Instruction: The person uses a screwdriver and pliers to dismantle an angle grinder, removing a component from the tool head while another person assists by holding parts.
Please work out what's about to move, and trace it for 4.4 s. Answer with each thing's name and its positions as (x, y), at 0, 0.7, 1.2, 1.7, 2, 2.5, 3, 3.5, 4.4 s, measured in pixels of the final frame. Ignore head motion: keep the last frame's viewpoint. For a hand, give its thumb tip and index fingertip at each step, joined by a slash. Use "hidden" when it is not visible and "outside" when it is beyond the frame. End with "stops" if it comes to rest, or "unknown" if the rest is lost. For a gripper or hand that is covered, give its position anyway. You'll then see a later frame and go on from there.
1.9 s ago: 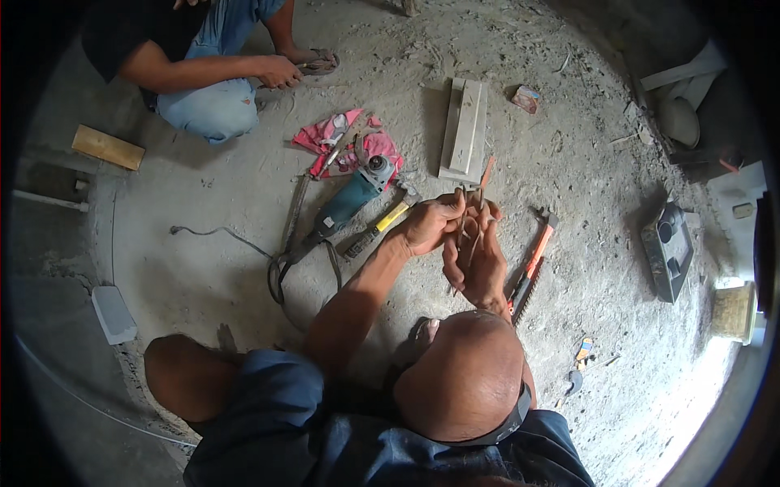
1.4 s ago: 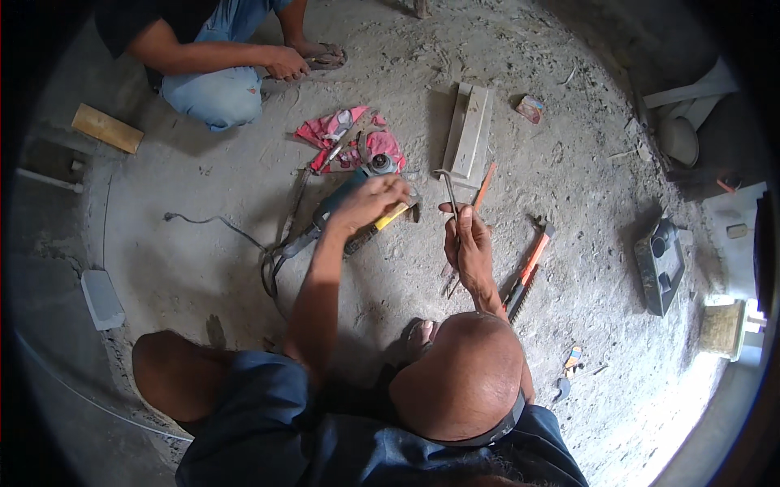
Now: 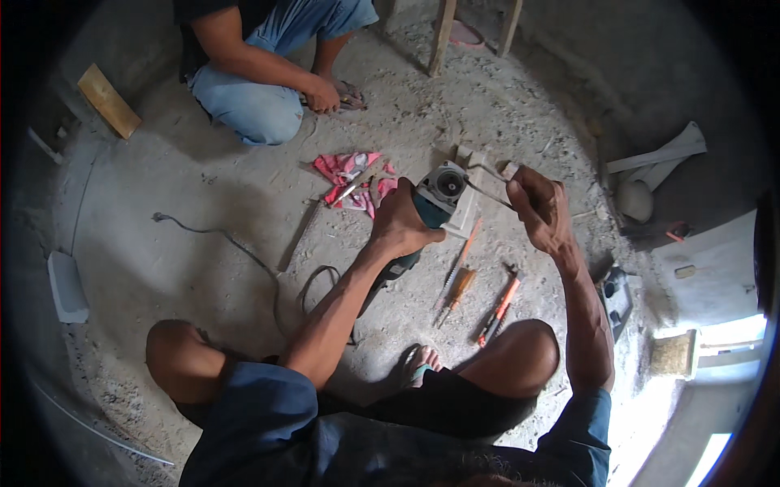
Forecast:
teal angle grinder: (417, 223) (382, 238) (387, 243) (387, 243) (388, 242) (388, 246) (387, 246) (386, 248) (381, 240)
bent metal rod spanner: (507, 195) (462, 224) (450, 221) (445, 224) (447, 226) (447, 231) (451, 235) (451, 238) (447, 241)
left hand: (442, 237)/(413, 194) (420, 229)/(364, 156) (420, 229)/(373, 160) (423, 232)/(382, 166) (429, 230)/(391, 171) stops
right hand: (508, 185)/(516, 200) (465, 218)/(471, 252) (454, 210)/(460, 249) (447, 218)/(459, 254) (435, 221)/(464, 258) (434, 228)/(454, 266) (437, 232)/(466, 271) (434, 239)/(466, 278) (433, 230)/(439, 272)

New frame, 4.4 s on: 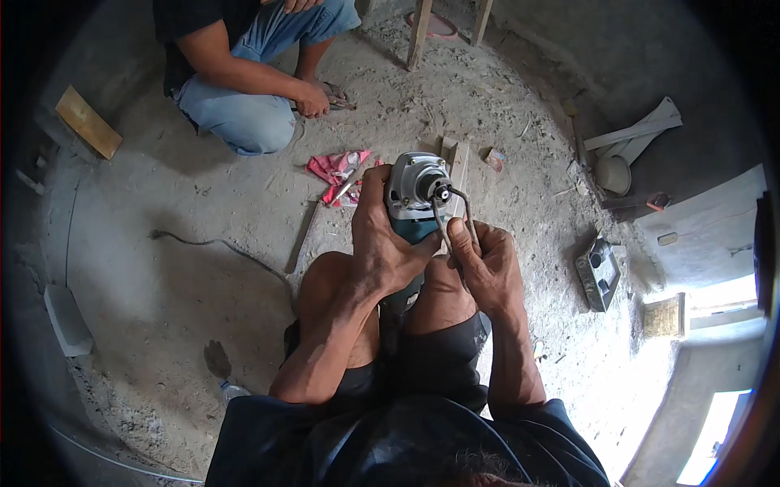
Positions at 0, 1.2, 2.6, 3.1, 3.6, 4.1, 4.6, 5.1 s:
right hand: (448, 223)/(452, 258) (447, 219)/(454, 253) (442, 216)/(476, 247) (439, 214)/(455, 244) (446, 215)/(446, 241) (457, 216)/(455, 245) (462, 224)/(455, 252) (452, 217)/(464, 234)

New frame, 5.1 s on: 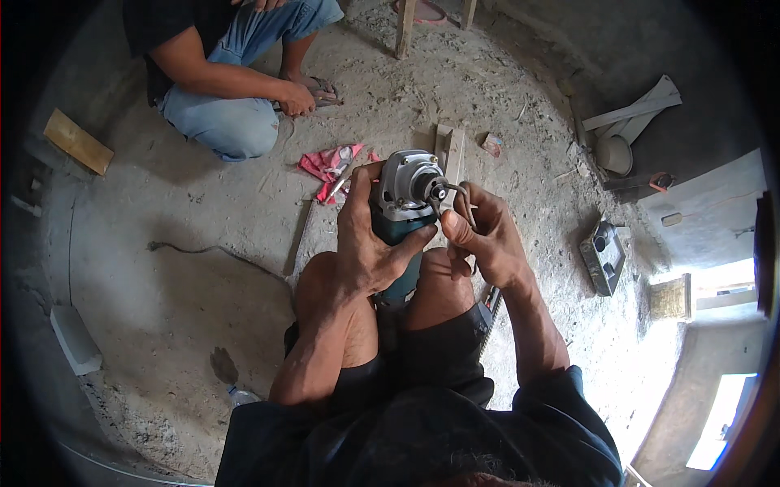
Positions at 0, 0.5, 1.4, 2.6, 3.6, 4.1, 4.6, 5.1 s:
bent metal rod spanner: (458, 219) (462, 211) (447, 206) (449, 194) (455, 193) (449, 183) (462, 184) (469, 174)
left hand: (433, 228)/(403, 169) (432, 224)/(403, 168) (428, 219)/(394, 164) (423, 215)/(391, 168) (423, 215)/(393, 168) (419, 214)/(383, 164) (426, 213)/(394, 166) (427, 219)/(393, 163)
right hand: (444, 218)/(459, 233) (437, 222)/(457, 212) (421, 219)/(454, 187) (426, 203)/(449, 180) (433, 206)/(451, 176) (434, 195)/(453, 170) (437, 203)/(458, 169) (456, 192)/(463, 150)

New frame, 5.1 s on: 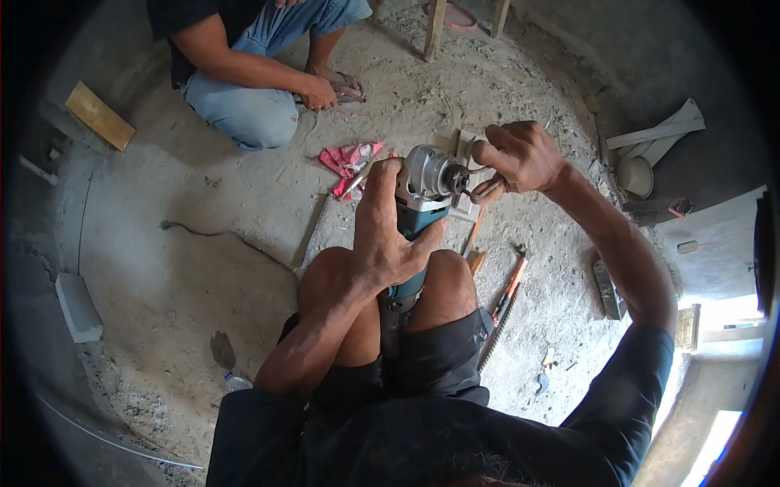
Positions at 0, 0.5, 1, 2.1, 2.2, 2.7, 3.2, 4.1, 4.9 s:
teal angle grinder: (414, 228) (413, 226) (416, 223) (412, 231) (409, 230) (421, 249) (399, 277) (396, 287) (405, 294)
bent metal rod spanner: (487, 181) (479, 184) (480, 180) (498, 159) (498, 156) (486, 187) (458, 195) (454, 192) (458, 189)
left hand: (441, 223)/(411, 163) (438, 221)/(408, 165) (436, 214)/(406, 163) (439, 219)/(408, 162) (435, 218)/(404, 162) (434, 244)/(415, 195) (417, 262)/(393, 233) (386, 249)/(375, 234) (408, 265)/(422, 237)
right hand: (473, 198)/(483, 156) (461, 211)/(471, 157) (456, 204)/(471, 147) (477, 204)/(494, 118) (473, 196)/(517, 112) (497, 153)/(478, 155) (457, 162)/(438, 168) (453, 161)/(435, 165) (466, 147)/(441, 165)

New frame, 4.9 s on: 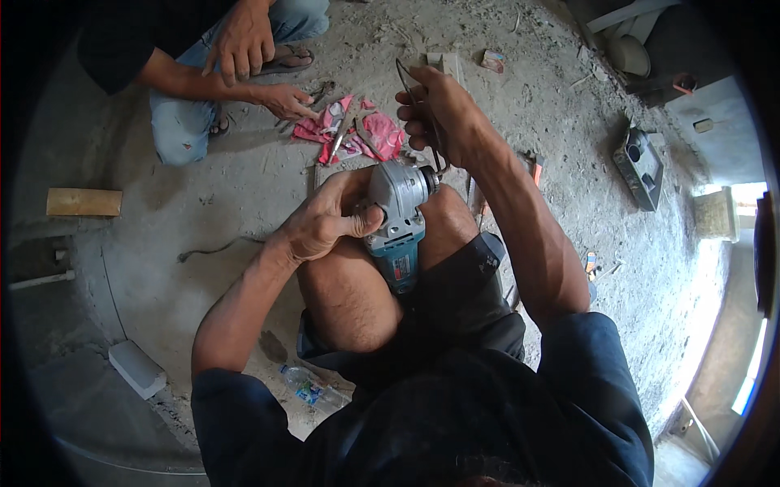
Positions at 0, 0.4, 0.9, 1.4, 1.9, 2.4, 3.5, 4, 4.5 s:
teal angle grinder: (397, 248) (404, 248) (396, 241) (398, 236) (392, 226) (385, 223) (389, 172) (380, 191) (365, 200)
bent metal rod spanner: (423, 117) (433, 118) (431, 121) (431, 122) (433, 117) (430, 121) (429, 88) (406, 93) (406, 101)
left hand: (386, 220)/(400, 182) (397, 228)/(413, 181) (397, 217)/(408, 164) (399, 219)/(414, 163) (392, 210)/(365, 171) (400, 217)/(364, 189) (406, 171)/(367, 157) (398, 175)/(358, 166) (389, 183)/(349, 170)
right hand: (414, 71)/(395, 100) (424, 73)/(402, 80) (419, 70)/(401, 92) (422, 63)/(400, 87) (423, 61)/(403, 85) (411, 65)/(407, 80) (394, 26)/(411, 44) (380, 58)/(380, 59) (394, 66)/(383, 77)

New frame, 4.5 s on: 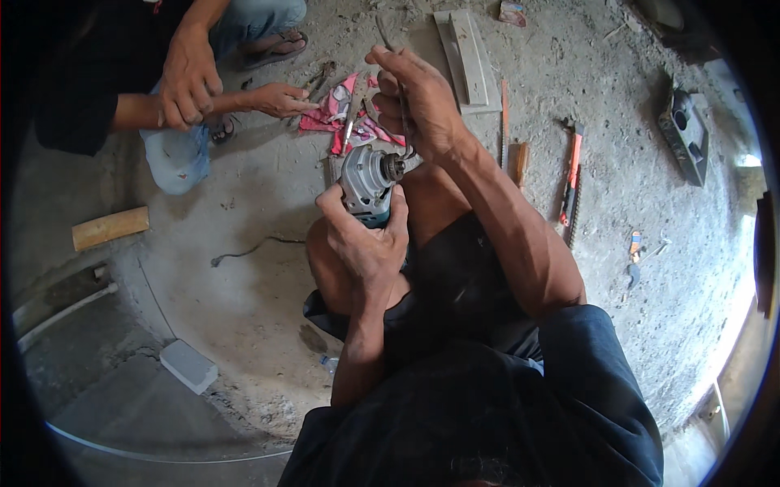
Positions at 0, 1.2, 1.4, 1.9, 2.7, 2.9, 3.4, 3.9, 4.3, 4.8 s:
teal angle grinder: (373, 215) (370, 238) (374, 238) (367, 242) (370, 243) (370, 243) (369, 241) stops
bent metal rod spanner: (401, 93) (419, 103) (427, 129) (420, 157) (421, 162) (420, 159) (412, 159) (411, 160) (413, 148) (415, 138)
left hand: (399, 190)/(349, 185) (401, 207)/(351, 205) (402, 207)/(350, 205) (399, 210)/(349, 207) (398, 210)/(349, 210) (401, 209)/(349, 208) (400, 209)/(348, 206) stops
right hand: (375, 52)/(368, 66) (397, 65)/(396, 80) (417, 58)/(405, 85) (440, 81)/(416, 123) (441, 92)/(423, 125) (439, 82)/(422, 117) (420, 83)/(408, 115) (419, 77)/(400, 112) (415, 88)/(395, 116) (413, 95)/(399, 116)

